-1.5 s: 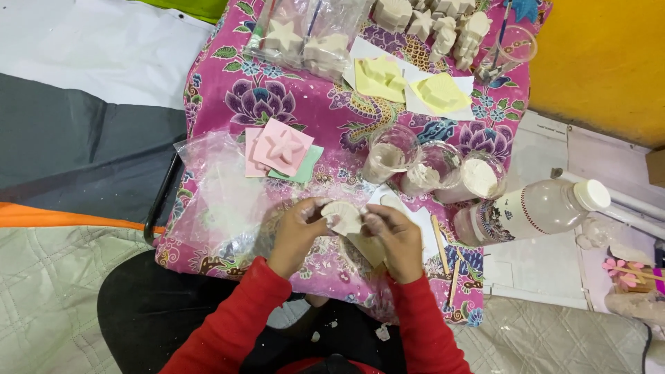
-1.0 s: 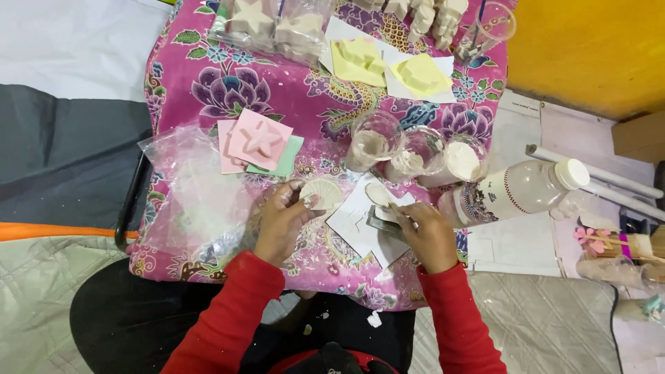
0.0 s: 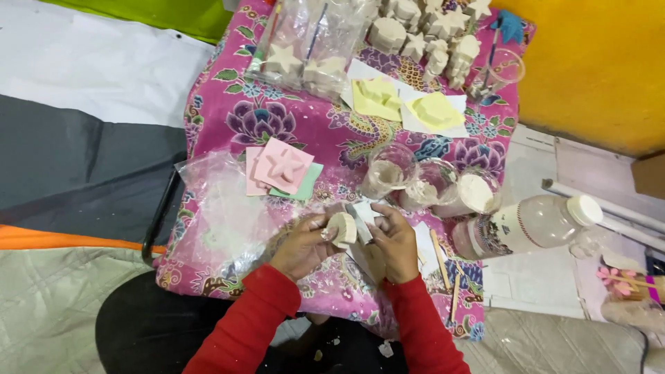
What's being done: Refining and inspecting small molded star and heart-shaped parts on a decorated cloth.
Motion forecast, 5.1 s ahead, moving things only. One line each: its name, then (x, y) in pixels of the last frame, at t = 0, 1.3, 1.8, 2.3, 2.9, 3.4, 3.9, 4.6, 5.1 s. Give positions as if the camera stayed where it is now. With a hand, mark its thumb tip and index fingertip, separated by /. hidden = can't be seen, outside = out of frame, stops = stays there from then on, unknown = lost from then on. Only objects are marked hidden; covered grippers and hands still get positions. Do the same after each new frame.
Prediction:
white shell-shaped plaster cast: (342, 229) (341, 233) (339, 228) (338, 227) (343, 236) (347, 214) (336, 208) stops
small gray sanding pad: (361, 220) (362, 217) (361, 220) (359, 214) (359, 224) (395, 221) (368, 211) (346, 198) (339, 203)
left hand: (336, 227)/(344, 219) (338, 231)/(342, 217) (332, 224)/(339, 214) (329, 223)/(337, 212) (336, 234)/(342, 220) (341, 208)/(345, 191) (328, 195)/(348, 192) stops
right hand: (371, 226)/(376, 206) (361, 228)/(366, 216) (350, 241)/(364, 205) (356, 227)/(362, 200) (355, 231)/(355, 219) (385, 224)/(393, 223) (368, 222)/(377, 211) (346, 209)/(350, 187) (337, 214)/(335, 192)

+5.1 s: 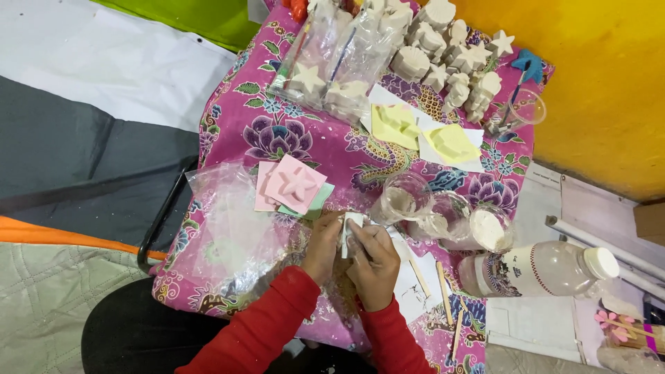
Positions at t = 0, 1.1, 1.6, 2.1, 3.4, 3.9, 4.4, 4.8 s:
small gray sanding pad: (352, 232) (352, 239) (344, 246) (357, 238) (356, 235) (345, 246) (349, 239) (343, 246)
left hand: (344, 220)/(357, 218) (335, 218)/(351, 221) (332, 219)/(340, 229) (338, 221)/(346, 224) (338, 218)/(345, 227) (335, 223)/(341, 233) (337, 218)/(348, 227) (340, 216)/(350, 224)
right hand: (349, 242)/(350, 220) (350, 247)/(351, 228) (349, 256)/(342, 236) (357, 245)/(356, 224) (361, 237)/(354, 220) (349, 254)/(341, 232) (356, 242)/(344, 227) (351, 247)/(339, 229)

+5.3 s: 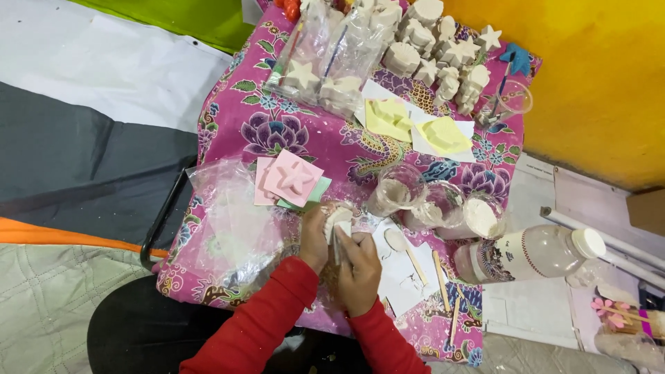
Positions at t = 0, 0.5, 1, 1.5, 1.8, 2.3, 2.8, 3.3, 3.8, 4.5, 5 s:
small gray sanding pad: (341, 239) (347, 234) (334, 240) (349, 230) (333, 240) (336, 236) (343, 231) (352, 224) (343, 233) (350, 224) (356, 227)
left hand: (328, 209)/(345, 209) (327, 215)/(339, 205) (328, 210)/(340, 210) (326, 206)/(340, 204) (318, 210)/(334, 200) (323, 203)/(337, 205) (323, 204)/(335, 204) (323, 205)/(336, 207) (316, 205)/(331, 206) (318, 205)/(328, 205) (330, 206)/(338, 214)
right hand: (342, 247)/(336, 227) (352, 245)/(343, 220) (341, 242)/(328, 226) (354, 230)/(350, 215) (329, 249)/(324, 232) (345, 239)/(328, 226) (350, 235)/(336, 223) (358, 226)/(348, 210) (347, 238)/(340, 222) (353, 227)/(345, 212) (361, 224)/(359, 209)

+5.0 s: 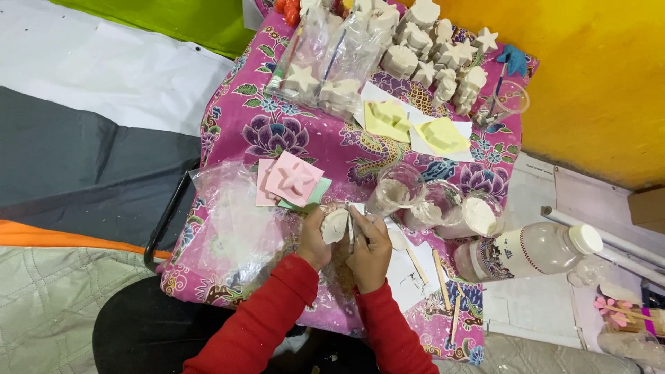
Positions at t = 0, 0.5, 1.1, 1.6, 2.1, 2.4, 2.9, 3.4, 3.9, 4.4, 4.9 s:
small gray sanding pad: (354, 224) (333, 230) (335, 223) (355, 222) (347, 238) (350, 235) (353, 223) (335, 244) (340, 239) (358, 227) (353, 233)
left hand: (328, 205)/(336, 212) (334, 211)/(347, 214) (332, 210)/(345, 216) (322, 199)/(334, 206) (326, 205)/(336, 206) (324, 201)/(332, 204) (326, 208)/(335, 206) (314, 206)/(327, 199) (317, 205)/(328, 206) (318, 204)/(327, 201) (335, 210)/(338, 209)
right hand: (359, 222)/(356, 207) (340, 232)/(328, 218) (345, 226)/(329, 212) (361, 224)/(352, 208) (350, 241)/(343, 224) (353, 237)/(346, 221) (358, 224)/(352, 208) (334, 251)/(330, 232) (345, 241)/(336, 225) (362, 229)/(356, 214) (358, 236)/(354, 218)

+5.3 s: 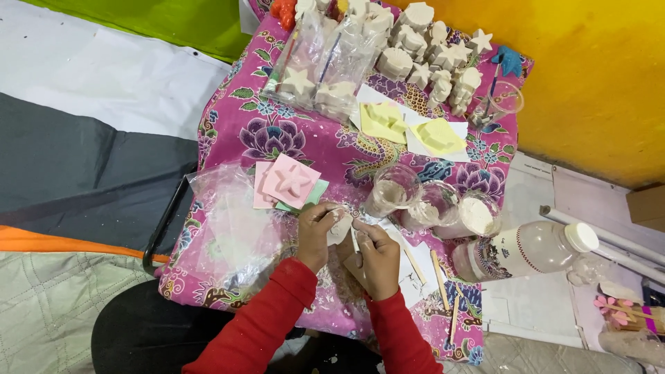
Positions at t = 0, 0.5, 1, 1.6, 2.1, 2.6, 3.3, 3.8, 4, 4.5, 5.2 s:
small gray sanding pad: (355, 238) (354, 241) (349, 238) (350, 223) (349, 225) (349, 229) (345, 250) (349, 227) (353, 227) (356, 227) (349, 226)
left hand: (341, 212)/(341, 208) (340, 216)/(339, 205) (336, 217)/(333, 207) (340, 209)/(340, 204) (347, 210)/(343, 208) (343, 206)/(341, 205) (330, 204)/(325, 208) (342, 214)/(340, 217) (346, 214)/(342, 217) (347, 212)/(345, 215) (344, 213)/(346, 215)
right hand: (363, 236)/(358, 224) (359, 237)/(355, 225) (353, 235)/(351, 223) (350, 225)/(360, 204) (350, 229)/(354, 209) (350, 232)/(355, 213) (351, 257)/(350, 234) (356, 231)/(343, 224) (363, 232)/(349, 227) (365, 233)/(350, 230) (357, 229)/(339, 229)

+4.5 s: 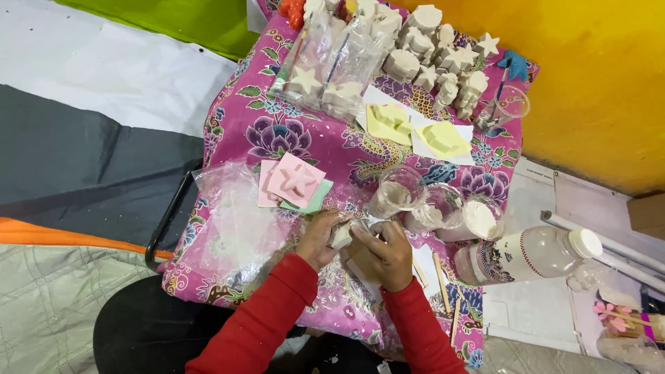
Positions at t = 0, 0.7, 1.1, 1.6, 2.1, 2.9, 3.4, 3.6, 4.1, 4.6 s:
white shell-shaped plaster cast: (342, 234) (341, 236) (338, 228) (340, 226) (338, 227) (337, 227) (337, 221) stops
small gray sanding pad: (359, 228) (352, 227) (370, 234) (353, 220) (344, 228) (347, 230) (340, 247) (346, 239) (346, 241) (341, 247)
left hand: (349, 213)/(348, 216) (347, 214)/(349, 216) (339, 207)/(342, 212) (343, 207)/(346, 213) (335, 204)/(344, 212) (328, 211)/(339, 213) (323, 207)/(334, 211) stops
right hand: (367, 233)/(353, 230) (359, 230)/(342, 230) (378, 242)/(365, 238) (353, 225)/(352, 208) (345, 234)/(344, 216) (352, 232)/(345, 214) (344, 248)/(337, 230) (352, 242)/(339, 226) (351, 244)/(338, 227) (343, 248)/(333, 232)

